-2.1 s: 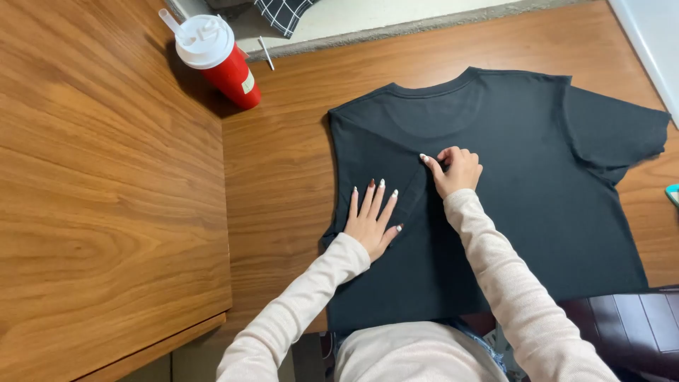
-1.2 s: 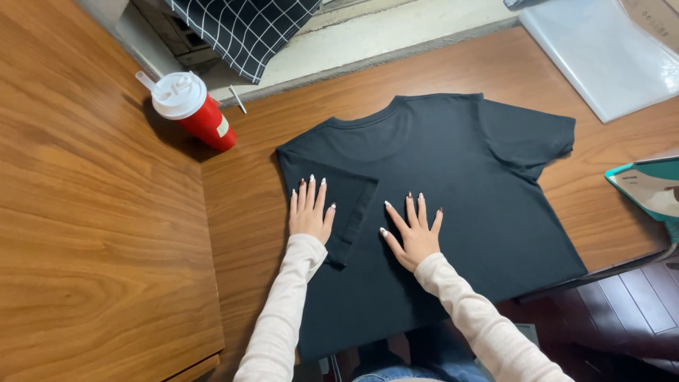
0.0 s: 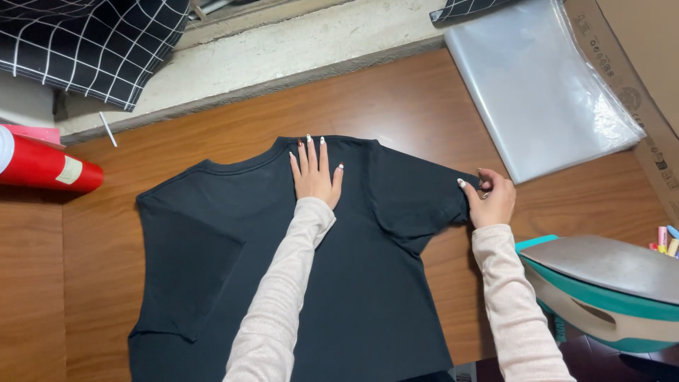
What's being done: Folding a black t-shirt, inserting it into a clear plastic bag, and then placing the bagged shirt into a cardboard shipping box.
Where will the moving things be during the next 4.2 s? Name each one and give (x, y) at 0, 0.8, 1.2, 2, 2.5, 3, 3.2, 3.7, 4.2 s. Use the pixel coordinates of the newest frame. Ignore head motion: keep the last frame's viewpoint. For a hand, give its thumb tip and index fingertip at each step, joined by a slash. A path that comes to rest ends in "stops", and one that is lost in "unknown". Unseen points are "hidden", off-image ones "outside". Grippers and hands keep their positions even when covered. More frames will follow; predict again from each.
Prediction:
black t-shirt: (286, 265) (288, 274) (271, 294) (278, 285) (277, 285) (276, 284) (276, 283) (277, 283) (272, 278)
left hand: (341, 168)/(325, 141) (358, 181)/(360, 161) (288, 203)/(327, 207) (300, 207)/(308, 202) (302, 206)/(311, 200) (300, 210)/(307, 204) (295, 210)/(301, 209) (281, 221)/(287, 216) (349, 167)/(342, 159)
right hand: (463, 184)/(481, 173) (452, 181)/(458, 173) (363, 214)/(352, 208) (358, 286)/(368, 282) (362, 275)/(378, 274) (358, 289)/(360, 291) (387, 287)/(395, 286) (407, 266)/(405, 270) (402, 260)/(410, 255)

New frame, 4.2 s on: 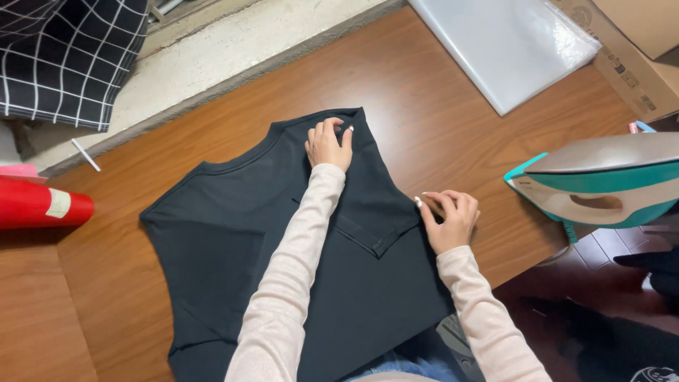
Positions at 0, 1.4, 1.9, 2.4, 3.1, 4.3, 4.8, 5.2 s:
black t-shirt: (302, 255) (301, 256) (296, 258) (302, 260) (305, 252) (300, 330) (320, 318) (295, 255)
left hand: (349, 132)/(340, 126) (311, 191)/(301, 196) (328, 194)/(312, 168) (315, 198)/(304, 173) (161, 211)/(156, 222) outside (208, 366)/(202, 352) (227, 276)/(204, 259)
right hand: (422, 205)/(429, 197) (338, 159)/(345, 131) (341, 184)/(332, 163) (353, 215)/(349, 177) (351, 115)/(369, 113) (492, 195)/(474, 231) (441, 242)/(435, 241) (344, 220)/(338, 192)

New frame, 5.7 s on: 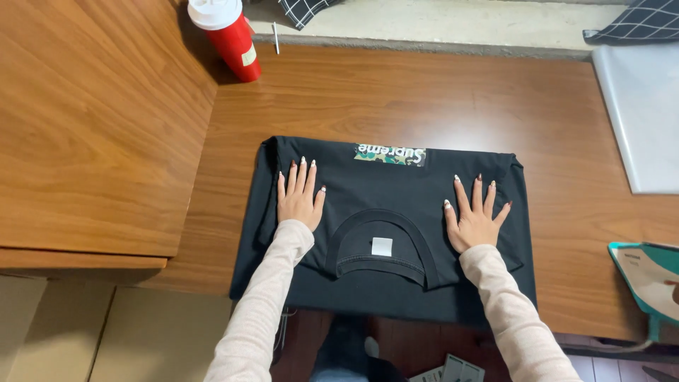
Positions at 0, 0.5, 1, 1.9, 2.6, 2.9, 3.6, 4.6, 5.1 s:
black t-shirt: (385, 228) (389, 270) (386, 282) (379, 274) (381, 257) (379, 258) (386, 253) (383, 274) (383, 289)
left hand: (323, 190)/(314, 164) (327, 185)/(317, 159) (283, 191)/(290, 186) (268, 216)/(271, 211) (246, 201)/(245, 194) (324, 175)/(317, 150) (331, 162)/(321, 133) (332, 304)/(327, 270) (307, 362)/(299, 329)
right hand: (446, 204)/(456, 181) (449, 199)/(460, 175) (507, 206)/(507, 207) (519, 243)/(513, 239) (550, 240)/(555, 244) (459, 192)/(459, 174) (428, 178)/(453, 149) (440, 303)/(450, 279) (429, 376)/(437, 349)

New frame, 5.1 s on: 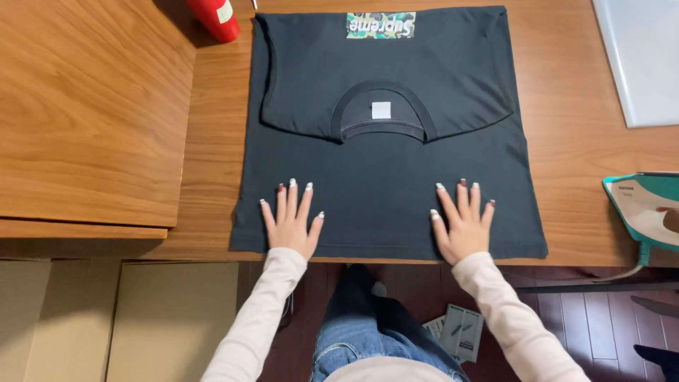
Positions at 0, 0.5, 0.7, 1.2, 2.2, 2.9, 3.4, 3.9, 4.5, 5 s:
black t-shirt: (384, 138) (384, 140) (384, 138) (381, 138) (386, 119) (382, 107) (383, 149) (387, 190) (386, 190) (382, 143)
left hand: (322, 217)/(311, 187) (290, 202)/(280, 173) (381, 188)/(383, 160) (264, 182)/(250, 159) (265, 26)/(252, 26) outside (218, 74)/(224, 85) (235, 212)/(236, 215) (321, 214)/(315, 186) unknown
right hand: (434, 214)/(438, 188) (479, 198)/(489, 171) (390, 192)/(381, 165) (497, 160)/(509, 136) (490, 10)/(510, 9) outside (568, 91)/(561, 79) (546, 221)/(542, 220) (445, 218)/(441, 194) (439, 168)/(437, 145)

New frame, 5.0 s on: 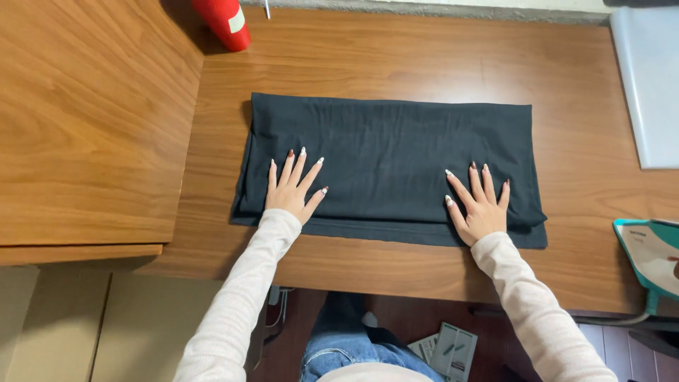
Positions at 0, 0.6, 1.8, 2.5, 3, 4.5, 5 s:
black t-shirt: (390, 170) (391, 127) (392, 128) stops
right hand: (448, 201)/(448, 176) (546, 147)/(547, 151) (516, 157)/(515, 162) (518, 180)/(518, 174) (512, 136)/(513, 122) (396, 106)/(392, 81) (483, 94)/(484, 70)

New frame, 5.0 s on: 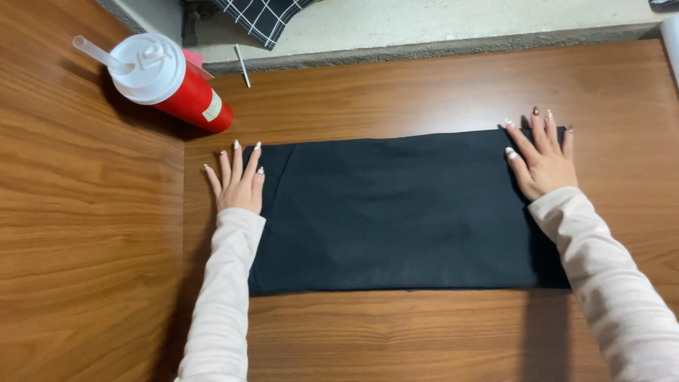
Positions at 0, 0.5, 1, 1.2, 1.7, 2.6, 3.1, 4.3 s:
left hand: (260, 174)/(257, 148) (264, 154)/(260, 147) (255, 141)/(246, 147) (252, 142)/(241, 151) (357, 181)/(360, 155) (390, 224)/(385, 193) (294, 247)/(278, 221) (290, 177)/(277, 148)
right hand: (510, 155)/(509, 126) (557, 128)/(565, 122) (562, 130)/(571, 135) (573, 129)/(583, 140) (417, 176)/(409, 151) (399, 224)/(388, 196) (534, 217)/(545, 187) (541, 134)/(549, 128)

